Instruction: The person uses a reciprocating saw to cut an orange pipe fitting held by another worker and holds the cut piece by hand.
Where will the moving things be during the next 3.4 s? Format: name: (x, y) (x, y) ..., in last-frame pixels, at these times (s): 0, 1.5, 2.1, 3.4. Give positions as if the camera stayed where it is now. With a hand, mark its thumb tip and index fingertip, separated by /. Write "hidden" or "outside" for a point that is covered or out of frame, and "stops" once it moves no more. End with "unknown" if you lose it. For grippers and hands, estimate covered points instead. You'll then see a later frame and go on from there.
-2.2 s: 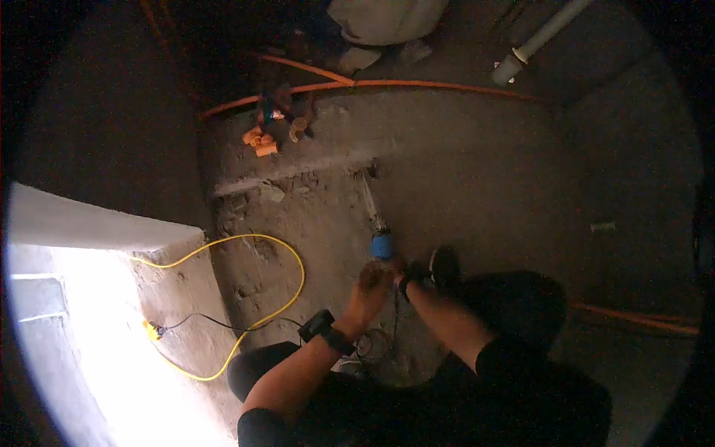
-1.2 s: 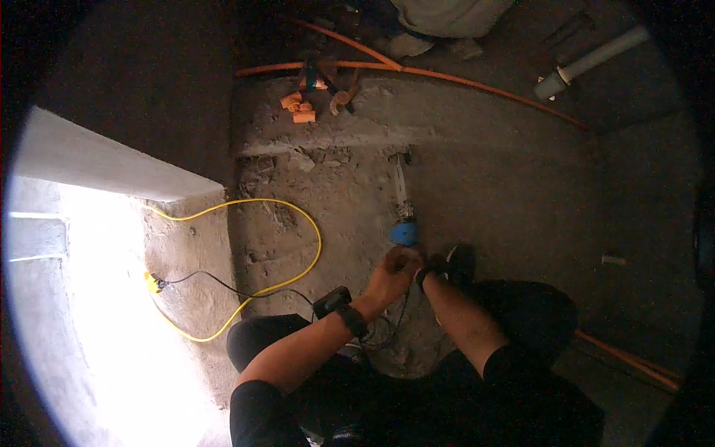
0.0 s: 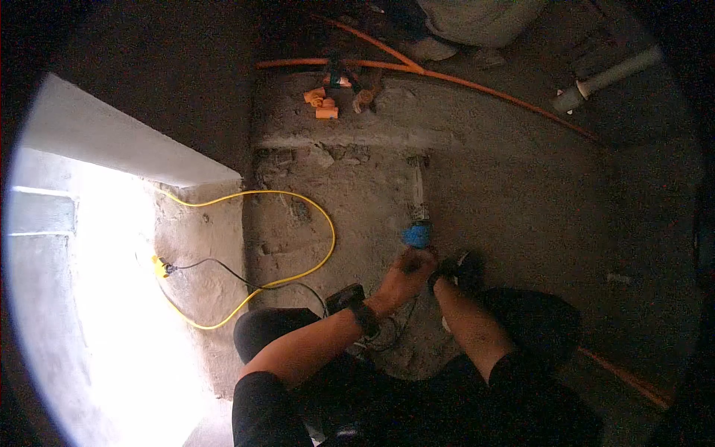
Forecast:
blue corded power tool with metal blade: (420, 219) (420, 219) (428, 225) (438, 227)
left hand: (428, 261)/(432, 258) (412, 231)/(414, 229) (376, 207)/(380, 193) (403, 217)/(405, 214)
right hand: (410, 253)/(415, 255) (407, 241)/(411, 242) (420, 243)/(424, 246) (427, 249)/(432, 260)

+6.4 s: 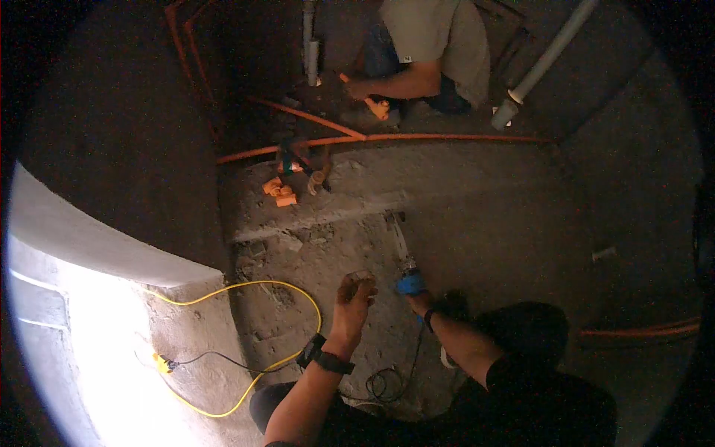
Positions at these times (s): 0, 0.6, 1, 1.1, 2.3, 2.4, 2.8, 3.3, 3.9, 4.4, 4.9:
left hand: (368, 279)/(370, 276) (374, 279)/(374, 277) (378, 275)/(379, 274) (378, 275)/(379, 274) (381, 285)/(379, 279) (380, 285)/(380, 281) stops
right hand: (404, 292)/(411, 301) (404, 290)/(408, 291) (405, 289)/(408, 287) (406, 289)/(408, 287) (403, 290)/(410, 281) (403, 290)/(410, 281) (405, 291)/(411, 289) (404, 293)/(412, 300) stops

